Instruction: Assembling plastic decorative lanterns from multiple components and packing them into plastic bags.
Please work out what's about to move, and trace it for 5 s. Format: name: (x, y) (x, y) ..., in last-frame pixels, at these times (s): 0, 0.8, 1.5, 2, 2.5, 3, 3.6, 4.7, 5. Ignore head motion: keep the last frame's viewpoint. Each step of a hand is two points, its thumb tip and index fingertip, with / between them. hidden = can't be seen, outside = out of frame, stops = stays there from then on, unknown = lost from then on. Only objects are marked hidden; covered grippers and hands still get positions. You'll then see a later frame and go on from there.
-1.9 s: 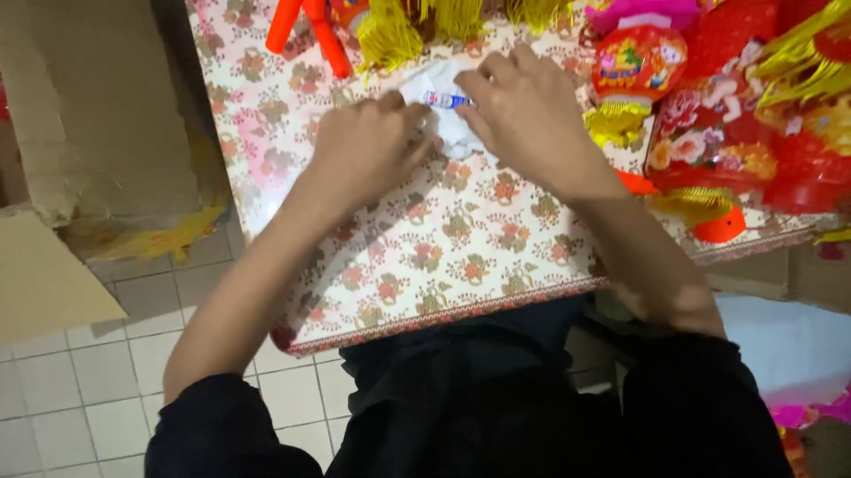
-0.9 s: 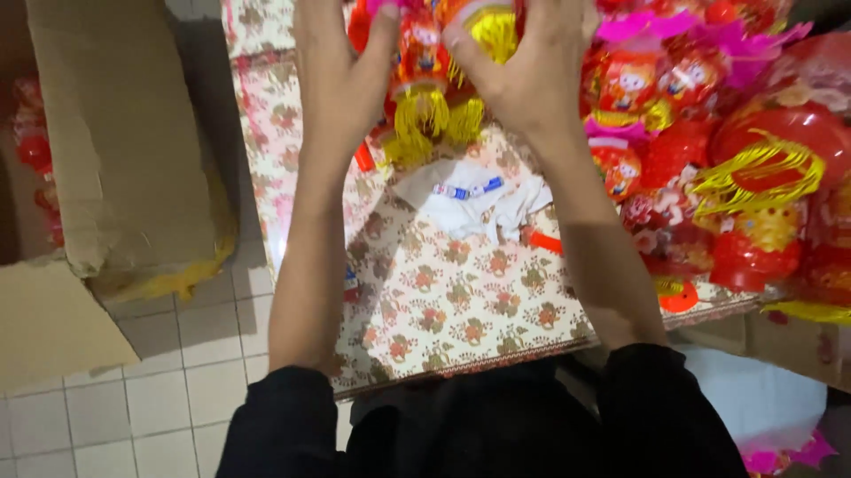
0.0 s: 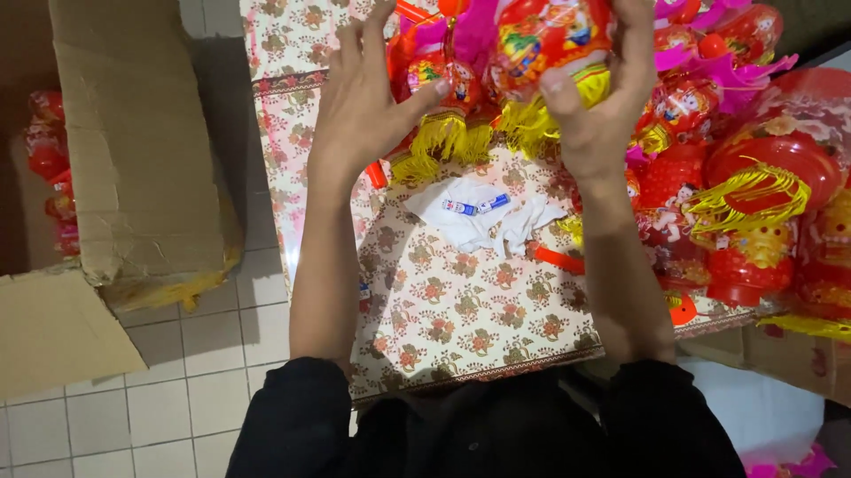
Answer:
red lantern with pink roof and gold tassel: (552, 37) (665, 96) (529, 236) (459, 250) (449, 274) (482, 294) stops
orange tube handle: (412, 13) (436, 73) (414, 175) (394, 214) (407, 236) (446, 269) (464, 274) (460, 278) (474, 273)
orange handle cap: hidden hidden (427, 179) (408, 207) (437, 240) (497, 280) (494, 280) (507, 277) (505, 274)
left hand: (447, 83)/(393, 8) (452, 105)/(426, 90) (412, 189)/(415, 207) (404, 218)/(399, 185) (421, 231)/(424, 213) (475, 250)/(480, 256) (473, 261)/(475, 259) (498, 301)/(471, 261) (482, 273)/(467, 256)
right hand: (554, 69)/outside (693, 139)/(779, 72) (529, 260)/(592, 191) (446, 276)/(470, 224) (470, 273)/(458, 238) (495, 282)/(491, 243) (481, 279)/(489, 250) (507, 284)/(505, 244) (492, 278)/(497, 243)

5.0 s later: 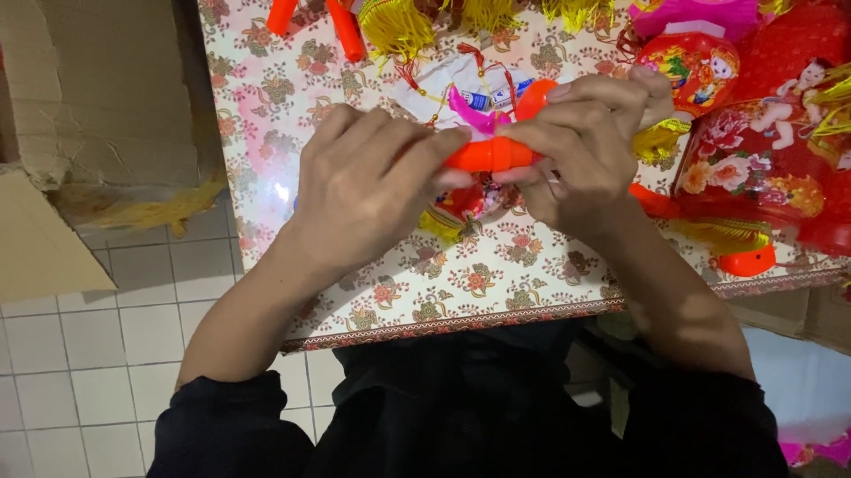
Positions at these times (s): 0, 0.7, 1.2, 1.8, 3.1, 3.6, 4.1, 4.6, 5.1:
orange tube handle: (460, 158) (465, 157) (459, 158) (421, 98) (417, 99) (437, 146) (469, 150) (467, 131) (469, 139)
orange handle cap: (512, 154) (516, 153) (516, 151) (562, 72) (506, 249) stops
blue and white battery: (511, 94) (511, 94) (511, 94) (511, 94) (511, 94) (500, 102) (546, 63) (540, 155) (528, 161)
left hand: (477, 167)/(455, 138) (476, 181)/(459, 133) (471, 184)/(439, 153) (417, 110)/(424, 122) (417, 115)/(414, 116) (440, 159)/(444, 158) (466, 166)/(498, 119) (469, 143)/(491, 104) (471, 150)/(491, 114)
right hand: (492, 181)/(507, 133) (502, 182)/(505, 126) (500, 174)/(502, 125) (564, 81)/(565, 62) (523, 132)/(519, 150) (518, 106)/(502, 89) (532, 74)/(539, 52) (517, 169)/(557, 157) (512, 176)/(539, 152)

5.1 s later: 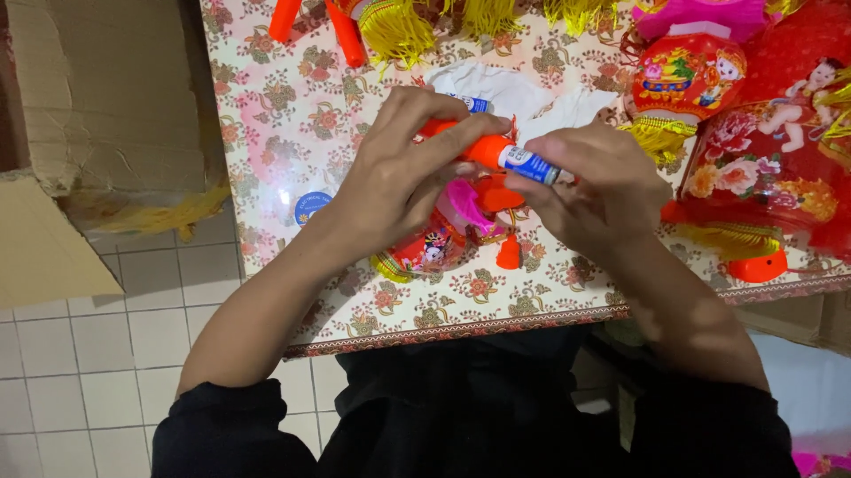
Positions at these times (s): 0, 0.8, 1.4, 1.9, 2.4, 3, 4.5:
orange tube handle: (472, 145) (472, 142) (478, 148) (476, 137) (474, 141) (466, 140) (456, 132)
orange handle cap: (509, 254) (509, 254) (509, 254) (509, 254) (509, 254) (509, 254) (517, 126)
blue and white battery: (473, 104) (502, 121) (517, 130) (552, 167) (516, 200) (480, 156) (492, 125)
left hand: (473, 155)/(494, 119) (465, 148)/(492, 116) (477, 158)/(502, 130) (467, 150)/(491, 116) (469, 152)/(499, 129) (464, 147)/(487, 120) (455, 143)/(469, 112)
right hand: (515, 181)/(543, 156) (559, 118)/(542, 117) (516, 128)/(499, 105) (575, 172)/(564, 144) (501, 206)/(541, 229) (497, 182)/(500, 158) (510, 139)/(517, 117)

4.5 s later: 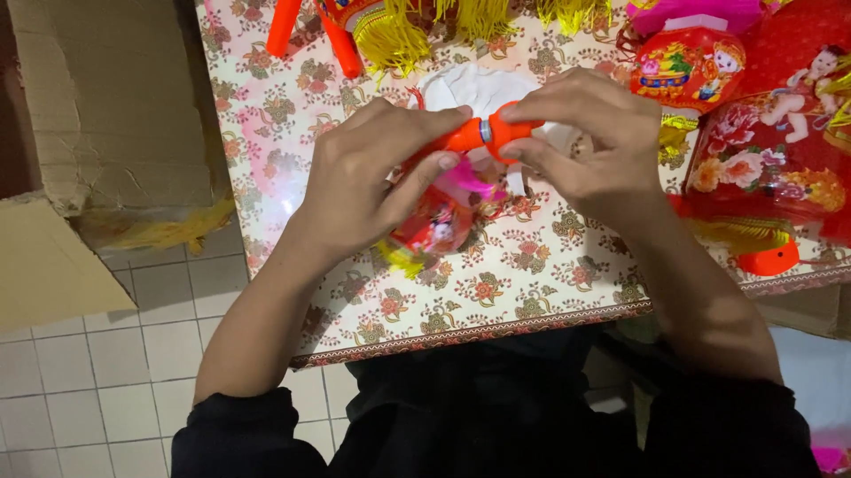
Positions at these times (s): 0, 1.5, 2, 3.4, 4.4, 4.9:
orange tube handle: (449, 139) (423, 184) (450, 176) (450, 154) (459, 155) (462, 146)
orange handle cap: (511, 130) (495, 172) (504, 169) (537, 149) (526, 151) (541, 140)
left hand: (449, 150)/(462, 119) (456, 194)/(458, 174) (440, 170)/(438, 165) (461, 170)/(432, 133) (451, 156)/(442, 146) (463, 166)/(445, 112)
right hand: (505, 142)/(511, 120) (485, 193)/(489, 167) (494, 187)/(498, 156) (524, 165)/(529, 129) (517, 168)/(523, 132) (520, 152)/(523, 122)

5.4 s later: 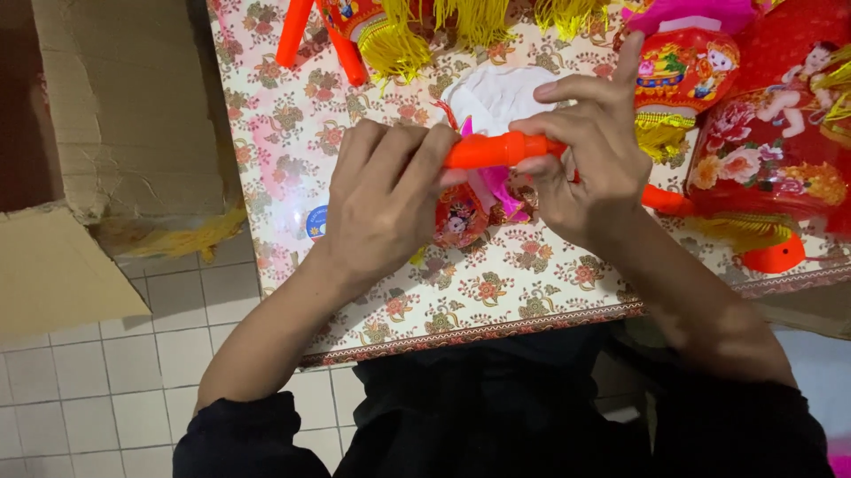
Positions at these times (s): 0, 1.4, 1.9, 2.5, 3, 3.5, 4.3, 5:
red lantern with pink roof and gold tassel: (461, 212) (471, 174) (517, 130) (512, 132) (511, 133) (515, 130) (524, 185) (520, 221)
orange tube handle: (468, 153) (369, 90) (396, 88) (394, 90) (394, 89) (399, 96) (402, 104) (454, 156)
orange handle cap: (528, 147) (359, 16) (405, 23) (411, 42) (407, 35) (417, 56) (449, 85) (516, 156)
left hand: (472, 162)/(450, 136) (339, 76)/(387, 82) (392, 99)/(416, 54) (390, 113)/(421, 106) (387, 118)/(416, 98) (399, 115)/(423, 104) (422, 113)/(410, 87) (491, 160)/(481, 137)
right hand: (522, 157)/(521, 123) (494, 198)/(493, 78) (557, 116)/(555, 34) (550, 123)/(556, 33) (547, 123)/(554, 32) (533, 117)/(551, 30) (565, 98)/(551, 143) (492, 170)/(512, 144)

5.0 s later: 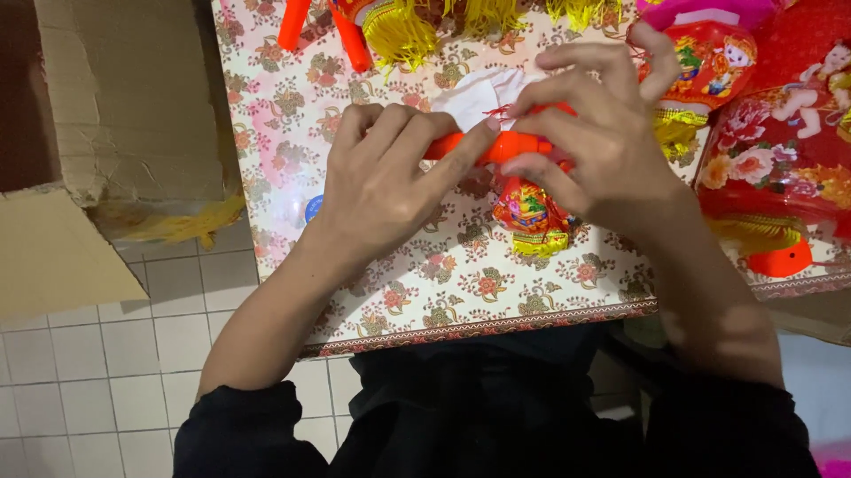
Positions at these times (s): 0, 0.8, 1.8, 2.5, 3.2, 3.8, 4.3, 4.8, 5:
orange tube handle: (459, 146) (456, 178) (466, 184) (481, 171) (464, 164) (456, 175) (469, 190) (474, 185) (454, 192)
orange handle cap: (523, 147) (509, 174) (498, 185) (508, 170) (511, 165) (489, 174) hidden hidden hidden
left hand: (497, 151)/(488, 126) (482, 186)/(472, 153) (446, 191)/(467, 167) (479, 172)/(477, 151) (486, 184)/(470, 151) (482, 210)/(458, 165) (467, 184)/(460, 208) (465, 176)/(464, 197) (463, 174)/(462, 207)
right hand: (497, 161)/(518, 135) (490, 188)/(501, 153) (473, 207)/(496, 166) (484, 174)/(509, 159) (486, 194)/(513, 151) (472, 176)/(482, 157) (470, 184)/(471, 177) (476, 186)/(474, 172) (477, 195)/(474, 169)

